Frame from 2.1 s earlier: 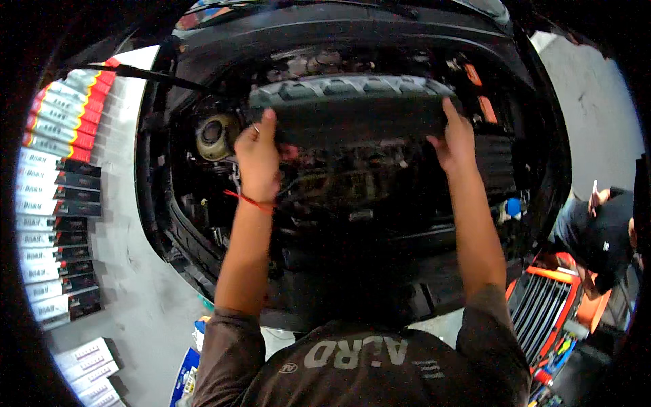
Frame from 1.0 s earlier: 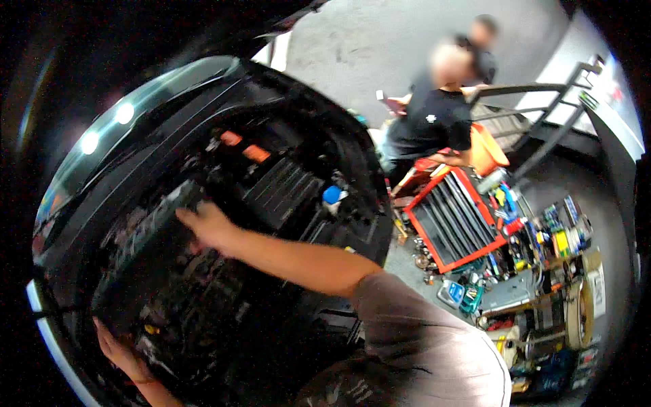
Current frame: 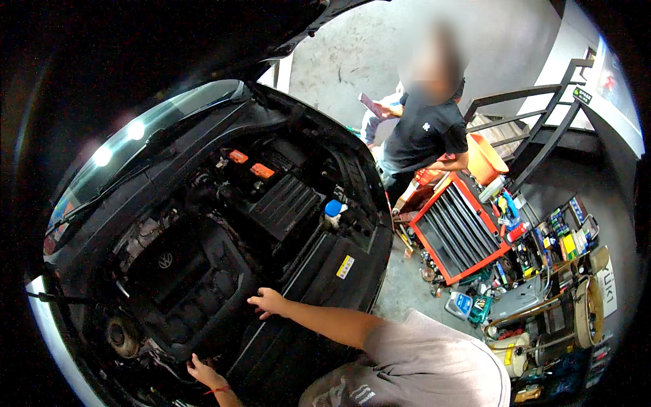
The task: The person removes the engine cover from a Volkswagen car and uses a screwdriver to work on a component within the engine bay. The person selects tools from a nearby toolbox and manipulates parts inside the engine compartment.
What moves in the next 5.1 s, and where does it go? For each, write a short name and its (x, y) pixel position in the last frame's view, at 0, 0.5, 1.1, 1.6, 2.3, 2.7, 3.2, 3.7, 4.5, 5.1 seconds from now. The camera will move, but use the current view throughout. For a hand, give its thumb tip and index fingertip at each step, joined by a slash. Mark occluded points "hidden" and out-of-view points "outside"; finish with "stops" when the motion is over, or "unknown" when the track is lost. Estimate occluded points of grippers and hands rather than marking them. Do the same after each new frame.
black plastic VW engine cover: (188, 285) (190, 287) (189, 287) (184, 291) (205, 281) (197, 324) (195, 361) (198, 364) (199, 359) (311, 201)
left hand: (190, 355)/(188, 361) (195, 356)/(186, 362) (193, 355)/(185, 363) (187, 355)/(184, 361) (199, 371)/(190, 369) (206, 405)/outside outside outside outside (219, 357)/(196, 351)
right hand: (248, 300)/(256, 296) (249, 301)/(256, 296) (248, 300)/(254, 298) (241, 293)/(250, 297) (272, 285)/(268, 278) (259, 326)/(252, 317) (258, 378)/(257, 385) (283, 380)/(282, 385) (238, 324)/(244, 315) (380, 210)/(364, 211)

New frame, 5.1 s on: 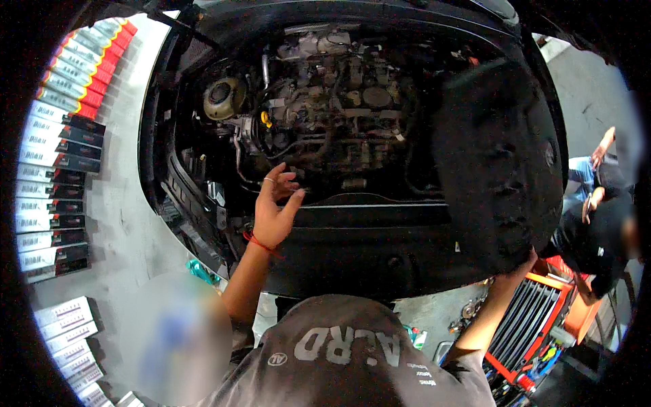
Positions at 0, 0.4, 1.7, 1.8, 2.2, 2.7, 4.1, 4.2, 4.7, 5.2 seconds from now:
left hand: (298, 192)/(284, 167) (230, 201)/(217, 183) (209, 203)/(193, 179) (209, 203)/(192, 179) (210, 188)/(192, 168) (223, 184)/(205, 170) (450, 309)/(449, 307) (450, 306)/(452, 304) (474, 290)/(465, 292) (476, 304)/(472, 304)
right hand: (532, 245)/(523, 229) (525, 241)/(516, 230) (405, 209)/(407, 194) (405, 208)/(407, 196) (407, 211)/(409, 202) (395, 362)/(394, 364) (421, 363)/(417, 364) (424, 366)/(420, 366) (488, 351)/(487, 350) (511, 345)/(510, 342)

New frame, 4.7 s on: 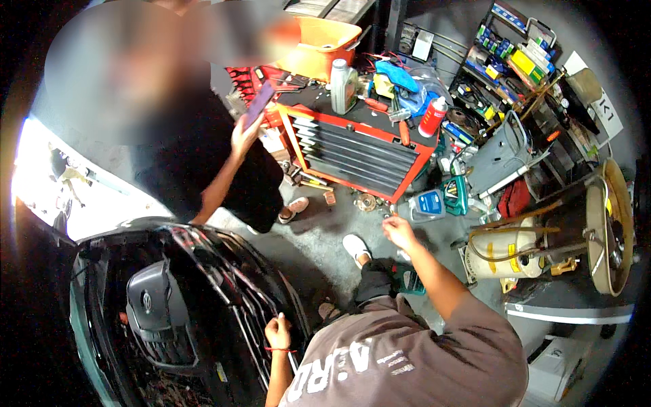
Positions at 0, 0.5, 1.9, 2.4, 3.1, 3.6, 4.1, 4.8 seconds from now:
tool cart drawer with socket set: (354, 137) (354, 137) (354, 137) (336, 169) (330, 187) stops
long steel extension bar: hidden hidden hidden (370, 152) (370, 152) (364, 152) (279, 250) (273, 282)
left hand: (281, 315)/(284, 327) (289, 318)/(291, 323) (298, 297)/(299, 300) (295, 282)/(296, 285) (291, 287)/(292, 289) (298, 283)/(298, 284) (240, 245)/(255, 242) (238, 287)/(263, 285)
right hand: (382, 225)/(381, 224) (384, 161)/(381, 162) (380, 150)/(376, 155) (363, 213)/(353, 218) (365, 180)/(367, 172) (364, 162)/(370, 161) (317, 231)/(311, 230) (314, 168)/(305, 159)

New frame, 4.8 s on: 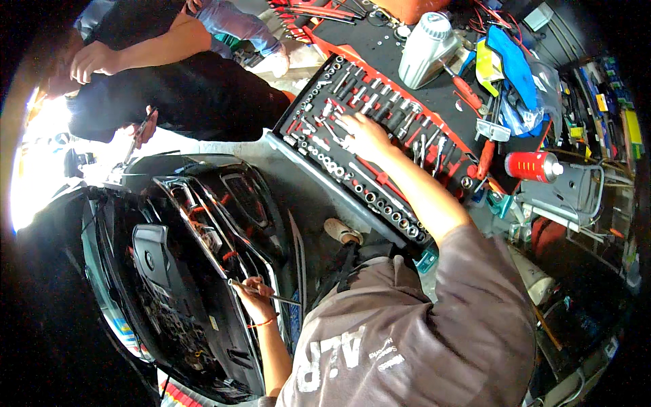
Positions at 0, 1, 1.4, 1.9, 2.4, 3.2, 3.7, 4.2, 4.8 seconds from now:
long steel extension bar: (264, 292) (274, 295) (278, 295) (278, 290) (279, 289) (280, 297) (281, 294) (280, 290) (281, 288)
deep chrome socket: hidden (349, 132) (353, 140) (364, 168) (364, 164) (382, 149) stops
left hand: (231, 284)/(257, 281) (242, 286)/(269, 282) (247, 286)/(272, 281) (248, 278)/(275, 276) (249, 278)/(276, 276) (251, 287)/(276, 284) (256, 286)/(281, 283) (255, 277)/(280, 276) (255, 275)/(281, 275)
right hand: (352, 138)/(343, 122) (345, 135)/(339, 121) (349, 146)/(350, 132) (361, 181)/(361, 152) (381, 170)/(388, 128) (362, 117)/(356, 108) (378, 148)/(376, 146) (361, 217)/(360, 206) (360, 223)/(358, 214)

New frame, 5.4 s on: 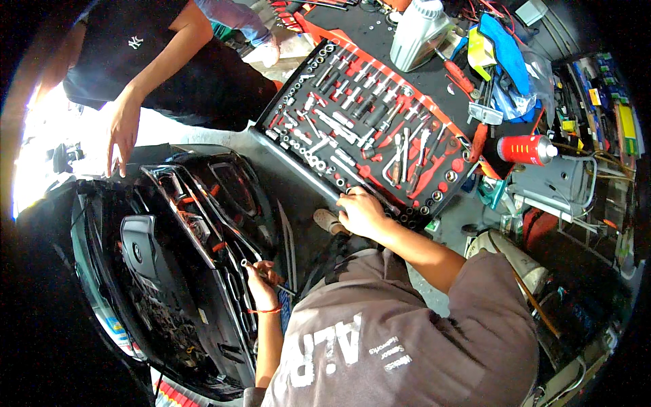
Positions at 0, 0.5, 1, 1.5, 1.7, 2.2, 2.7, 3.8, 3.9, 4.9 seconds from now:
long steel extension bar: (269, 278) (268, 283) (271, 284) (269, 283) (268, 283) (268, 281) (266, 276) (172, 306) (175, 307) (211, 360)
deep chrome socket: (366, 137) (366, 137) (366, 137) (366, 137) (366, 137) (366, 137) (365, 142) (220, 300) (208, 308) (269, 335)
left hand: (244, 265)/(270, 266) (245, 271)/(270, 271) (248, 271)/(274, 272) (247, 269)/(272, 270) (245, 271)/(270, 271) (246, 270)/(271, 271) (243, 262)/(268, 263) (134, 321)/(154, 321) (134, 322)/(153, 323) (144, 404)/(177, 400)
right hand: (342, 212)/(344, 208) (334, 145)/(318, 130) (342, 146)/(337, 133) (356, 116)/(356, 100) (351, 111)/(345, 98) (378, 116)/(371, 113) (363, 151)/(367, 135) (252, 289)/(237, 273) (251, 290)/(236, 276) (261, 348)/(261, 335)

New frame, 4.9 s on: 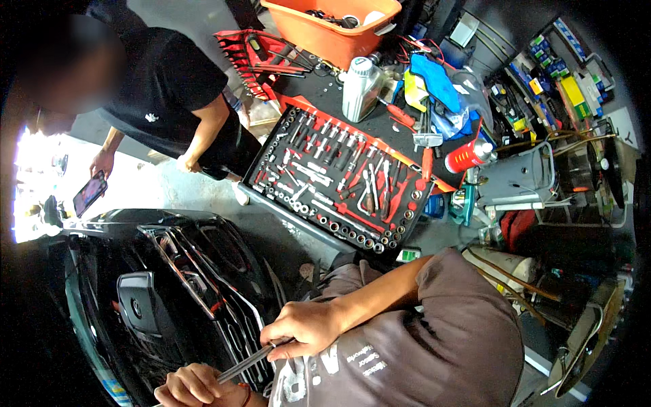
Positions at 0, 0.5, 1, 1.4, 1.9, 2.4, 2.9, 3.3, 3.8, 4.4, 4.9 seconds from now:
long steel extension bar: (229, 374) (281, 278) (399, 86) (386, 86) (382, 125) (377, 164) (397, 198) (271, 328) (276, 342) (289, 337) (300, 316)
deep chrome socket: (285, 341) hidden hidden hidden hidden hidden (400, 265) hidden hidden hidden hidden
ratchet wrench with dark handle: (387, 191) hidden hidden hidden hidden (398, 181) (383, 212) (291, 343) hidden hidden hidden
left hand: outside (232, 310)/(245, 282) (282, 293)/(289, 288) (283, 306)/(290, 300) (283, 307)/(289, 302) (276, 326)/(282, 320) (281, 327)/(288, 322) (220, 334)/(229, 319) (242, 353)/(244, 346) (262, 351)/(258, 350) (284, 340)/(291, 333)
right hand: (278, 362)/(275, 352) (316, 266)/(317, 255) (401, 109)/(406, 106) (393, 111)/(399, 108) (378, 226)/(380, 224) (389, 194)/(396, 185) (385, 232)/(389, 224) (308, 324)/(301, 313) (308, 330)/(295, 326) (320, 318)/(317, 316) (324, 295)/(314, 290)

